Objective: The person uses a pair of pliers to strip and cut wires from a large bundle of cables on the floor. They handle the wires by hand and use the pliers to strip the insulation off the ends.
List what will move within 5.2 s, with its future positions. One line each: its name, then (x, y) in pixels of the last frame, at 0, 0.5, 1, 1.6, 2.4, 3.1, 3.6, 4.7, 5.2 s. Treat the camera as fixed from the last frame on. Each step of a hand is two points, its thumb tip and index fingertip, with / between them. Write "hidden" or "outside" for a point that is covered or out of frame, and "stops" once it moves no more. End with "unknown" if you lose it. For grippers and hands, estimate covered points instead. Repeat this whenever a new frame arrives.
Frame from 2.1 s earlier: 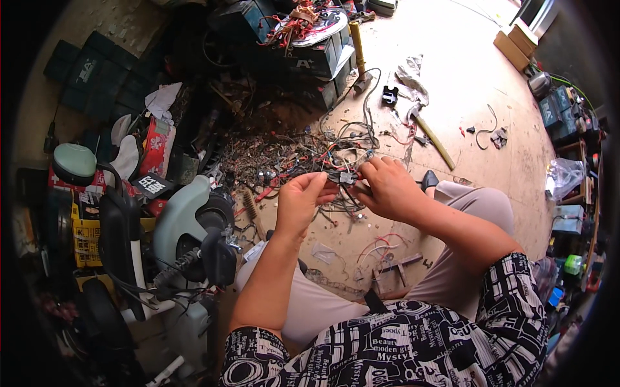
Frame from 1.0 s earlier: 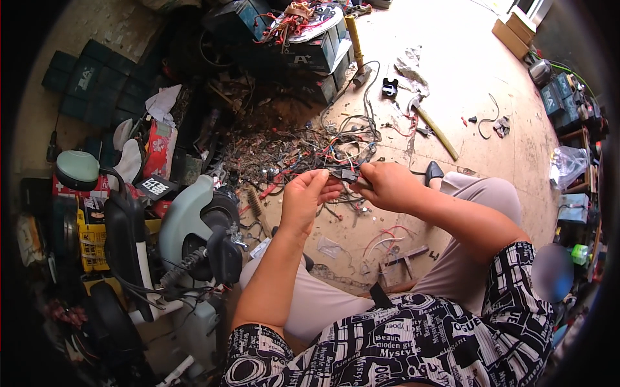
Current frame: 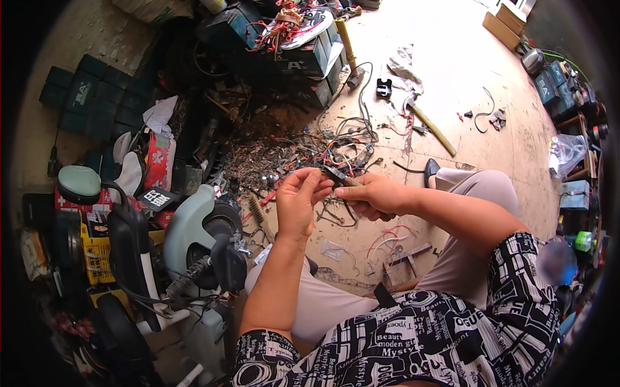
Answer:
pliers with reddish-brown handles: (348, 181) (352, 173) (352, 173) (352, 176) (351, 186) (350, 184) (360, 206) (371, 150) (360, 139)
black sheathed cable: (325, 169) (326, 169) (329, 169) (329, 172) (326, 175) (333, 176) (341, 212) (353, 180) (336, 160)
left hand: (314, 172)/(317, 170) (312, 169)/(317, 168) (317, 170)/(322, 168) (318, 172)/(323, 171) (316, 175)/(320, 174) (339, 180)/(338, 178) (341, 221)/(341, 224) (348, 186)/(348, 188) (328, 168)/(331, 163)
right hand: (338, 190)/(362, 201) (351, 186)/(362, 171) (353, 187)/(365, 169) (353, 189)/(370, 176) (349, 197)/(364, 201) (349, 194)/(356, 195) (375, 214)/(380, 207) (357, 161)/(364, 174) (347, 152)/(344, 156)

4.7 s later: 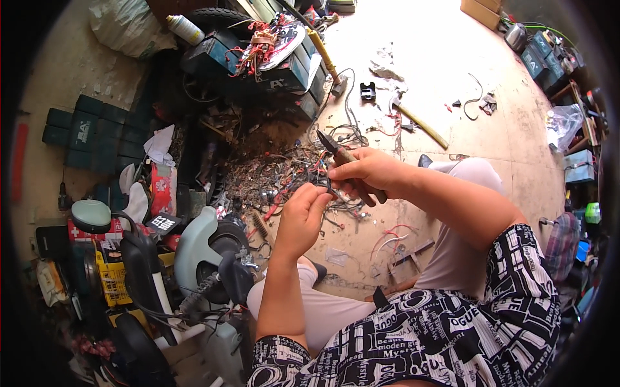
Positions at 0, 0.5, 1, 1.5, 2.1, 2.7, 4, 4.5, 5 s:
pliers with reddish-brown handles: (344, 159) (326, 151) (324, 160) (330, 157) (330, 168) (348, 127) (389, 205) stops
black sheathed cable: (330, 189) (310, 173) (310, 173) (318, 175) (322, 182) (357, 202) (322, 180) (377, 143) (371, 170)
left hand: (326, 196)/(328, 196) (305, 180)/(308, 176) (309, 174)/(311, 174) (322, 182)/(325, 193) (328, 188)/(324, 198) (365, 214)/(353, 224) (297, 177)/(308, 173) (340, 211)/(348, 189) (227, 233)/(225, 215)
right hand: (331, 171)/(340, 182) (319, 164)/(317, 168) (313, 172)/(317, 178) (319, 168)/(323, 172) (319, 177)/(330, 179) (342, 133)/(349, 140) (333, 170)/(324, 180) (388, 105)/(388, 107) (499, 43)/(497, 45)

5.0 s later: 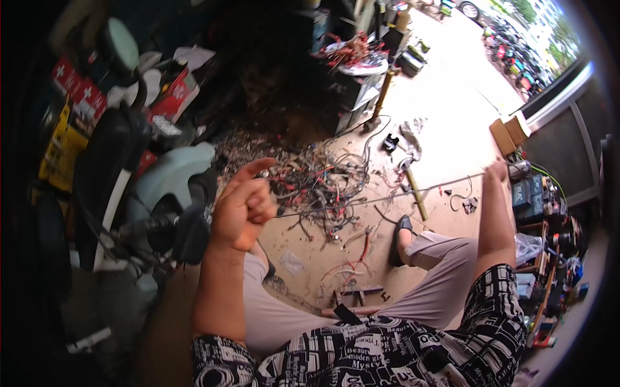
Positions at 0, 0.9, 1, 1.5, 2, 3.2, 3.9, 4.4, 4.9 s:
black sheathed cable: (378, 198) (389, 151) (382, 150) (366, 176) (368, 168) (439, 173) stops
thin inner wires: hidden hidden hidden hidden hidden (328, 181) (309, 194) (310, 193) (337, 190)
left hand: (260, 180)/(270, 161) (368, 187)/(354, 193) (363, 198)/(347, 214) (363, 191)/(358, 205) (365, 200)/(358, 210) (310, 178)/(318, 201) (272, 164)/(279, 182) (310, 187)/(319, 189) (317, 194)/(307, 214)
right hand: (496, 160)/(494, 161) (476, 71)/(459, 62) (471, 61)/(452, 51) (376, 172)/(356, 181) (368, 169)/(369, 178) (397, 183)/(394, 180) (335, 213)/(320, 219) (328, 213)/(330, 232) (362, 194)/(353, 193)

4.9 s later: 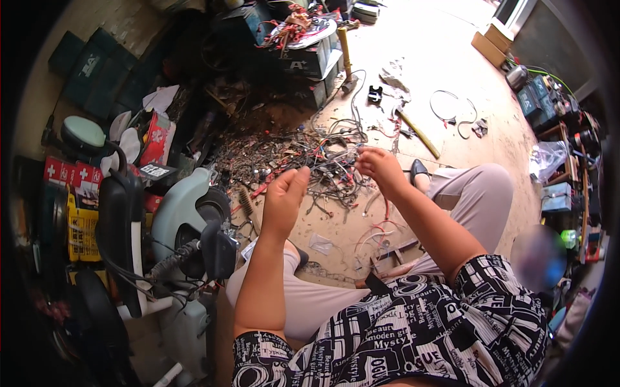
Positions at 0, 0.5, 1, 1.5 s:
thin inner wires: (331, 158) (345, 182) (361, 185) (356, 192)
left hand: (304, 170)/(301, 192) (333, 189)/(327, 203) (362, 218)/(359, 230) (364, 203)/(354, 217)
right hand: (364, 153)/(356, 154) (353, 175)/(354, 196) (362, 148)/(365, 149) (360, 148)/(353, 148)

